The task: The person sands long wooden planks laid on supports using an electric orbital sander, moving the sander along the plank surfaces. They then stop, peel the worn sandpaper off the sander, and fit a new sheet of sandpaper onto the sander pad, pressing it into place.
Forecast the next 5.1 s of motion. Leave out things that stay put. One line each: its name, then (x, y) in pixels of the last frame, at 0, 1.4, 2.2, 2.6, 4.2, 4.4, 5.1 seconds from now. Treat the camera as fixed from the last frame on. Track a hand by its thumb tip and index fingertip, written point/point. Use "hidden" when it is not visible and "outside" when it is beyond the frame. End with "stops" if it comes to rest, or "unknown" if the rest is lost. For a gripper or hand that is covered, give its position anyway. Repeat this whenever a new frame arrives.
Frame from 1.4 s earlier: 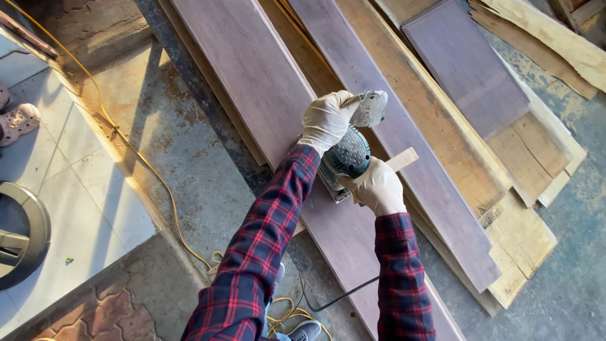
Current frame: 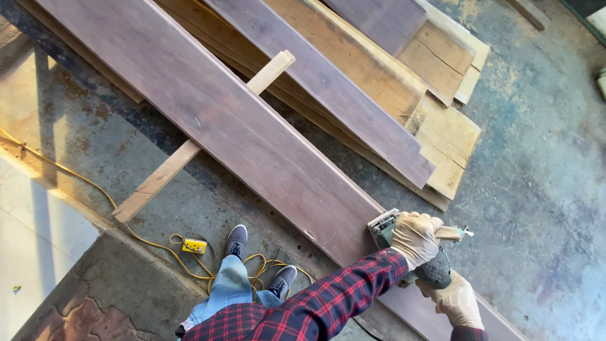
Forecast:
teal electric orbital sander: (415, 252) (260, 137) (237, 132) (295, 176) (336, 227) (308, 203) (191, 114)
folded crumpled sandpaper wad: (451, 233) (270, 86) (241, 79) (309, 132) (370, 199) (331, 166) (199, 60)
left hand: (439, 232)/(436, 227) (256, 85)/(255, 84) (225, 75)/(224, 73) (297, 128)/(294, 126) (359, 199)/(356, 196) (320, 169)/(316, 165) (180, 56)/(183, 56)
right hand: (419, 282)/(429, 286) (257, 154)/(275, 151) (237, 152)/(255, 140) (297, 196)/(310, 187) unknown

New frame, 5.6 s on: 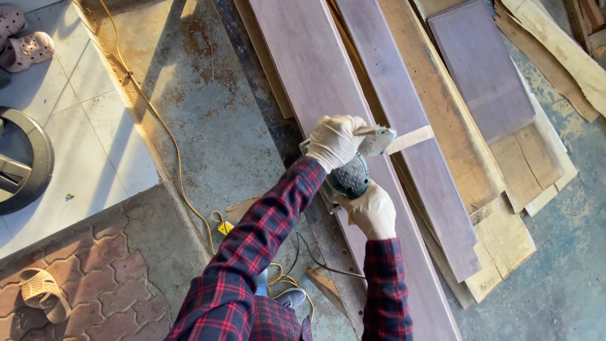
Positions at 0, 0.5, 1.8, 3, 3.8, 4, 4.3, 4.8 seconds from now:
teal electric orbital sander: (344, 177) (377, 264) outside (349, 174) (441, 263) outside outside outside
folded crumpled sandpaper wad: (376, 140) (415, 239) outside (378, 136) (534, 139) (466, 163) outside (368, 324)
worn whitish sandpaper sheet: hidden hidden hidden hidden hidden (421, 305) outside outside
left hand: (364, 128)/(362, 129) (399, 229)/(398, 225) outside (367, 133)/(361, 134) (472, 145)/(478, 134) (426, 171)/(432, 153) (357, 322)/(367, 324) (358, 306)/(369, 326)
right hand: (338, 197)/(355, 193) (368, 283)/(383, 274) outside (337, 191)/(354, 185) (427, 301)/(441, 274) outside outside outside

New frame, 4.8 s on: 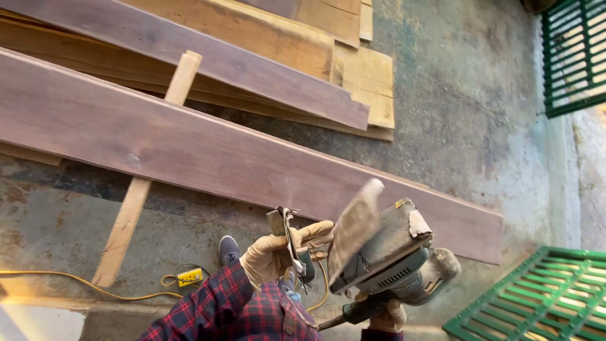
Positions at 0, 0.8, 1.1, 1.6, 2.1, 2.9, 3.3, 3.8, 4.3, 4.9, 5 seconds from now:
teal electric orbital sander: (393, 265) (332, 225) (336, 209) (342, 208) (344, 205) (335, 227) (313, 226) (328, 224) (330, 226) (333, 217) (335, 212)
folded crumpled sandpaper wad: (290, 242) (278, 217) (253, 179) (228, 167) (229, 174) stops
worn whitish sandpaper sheet: (354, 227) (297, 224) (295, 199) (289, 194) (296, 188) (361, 179) (340, 179) (357, 180) (362, 180) (359, 186) (356, 183)
left hand: (284, 234)/(305, 236) (279, 210)/(295, 204) (246, 181)/(254, 178) (223, 171)/(188, 152) (299, 226)/(287, 208) (344, 197)/(355, 189) (324, 186)/(325, 181) (341, 199)/(344, 179) (343, 200)/(345, 174) (336, 198)/(338, 165) (329, 198)/(326, 161)
right hand: (395, 303)/(379, 278) (352, 251)/(338, 236) (357, 228)/(337, 225) (359, 222)/(342, 220) (360, 215)/(345, 216) (357, 234)/(344, 235) (335, 236)/(326, 256) (361, 195)/(353, 209) (364, 195)/(357, 201) (378, 202)/(371, 195) (401, 200)/(396, 186)

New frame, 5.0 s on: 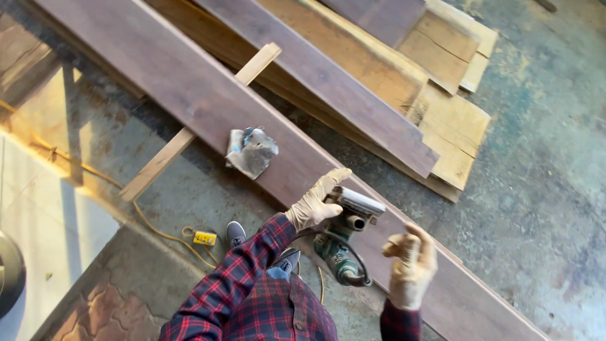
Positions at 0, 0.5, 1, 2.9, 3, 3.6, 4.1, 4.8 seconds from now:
teal electric orbital sander: (345, 232) (315, 247) stops
worn whitish sandpaper sheet: (361, 200) (305, 201) stops
left hand: (337, 210)/(348, 173) (133, 187)/(150, 177) (193, 194)/(179, 178) (21, 84)/(32, 81) (6, 70)/(18, 67) outside outside outside
right hand: (407, 240)/(408, 225) (295, 266)/(290, 258) (200, 164)/(200, 144) (169, 98)/(173, 86) (130, 85)/(132, 71) outside outside outside

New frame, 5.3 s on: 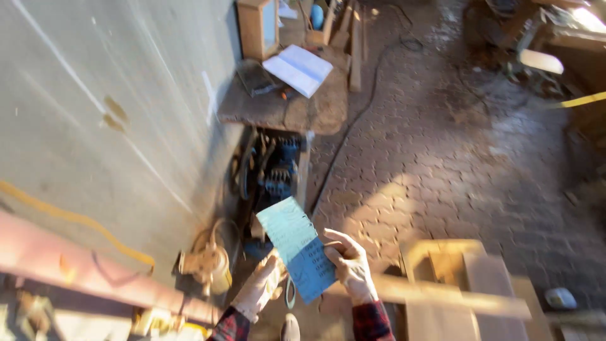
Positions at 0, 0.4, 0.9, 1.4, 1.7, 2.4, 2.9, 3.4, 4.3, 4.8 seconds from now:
blue 240-grit sandpaper sheet: (296, 248) outside outside outside hidden hidden hidden hidden hidden hidden
left hand: (275, 270)/(280, 262) outside outside outside outside unknown
right hand: (326, 251)/(325, 234) outside outside unknown

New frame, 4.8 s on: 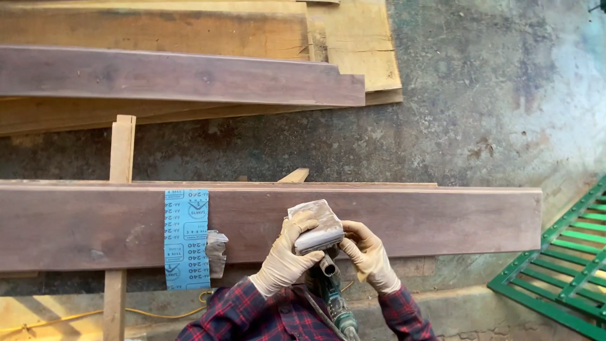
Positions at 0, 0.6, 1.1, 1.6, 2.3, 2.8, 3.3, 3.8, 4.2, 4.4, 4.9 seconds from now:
teal electric orbital sander: (323, 258) (329, 260) (320, 258) (346, 264) (332, 262) (328, 264) (326, 269) (325, 268) (317, 266) (319, 267) (326, 268)
worn whitish sandpaper sheet: (318, 224) (323, 225) (309, 224) (316, 241) (330, 230) (329, 231) (325, 232) (321, 225) (308, 220) (305, 221) (321, 235)
left hand: (322, 256)/(315, 222) (322, 258)/(315, 225) (323, 257)/(315, 227) (314, 247)/(303, 224) (328, 262)/(324, 233) (329, 258)/(319, 229) (317, 248)/(309, 216) (328, 249)/(338, 225) (328, 256)/(337, 229) (327, 253)/(336, 226) (307, 259)/(317, 226)
right hand: (341, 242)/(337, 225) (349, 240)/(346, 239) (346, 247)/(345, 243) (346, 234)/(347, 233) (356, 248)/(349, 243) (350, 244)/(344, 244) (346, 237)/(340, 237) (343, 244)/(348, 247) (342, 250)/(345, 251) (341, 252)/(347, 257) (342, 261)/(343, 272)

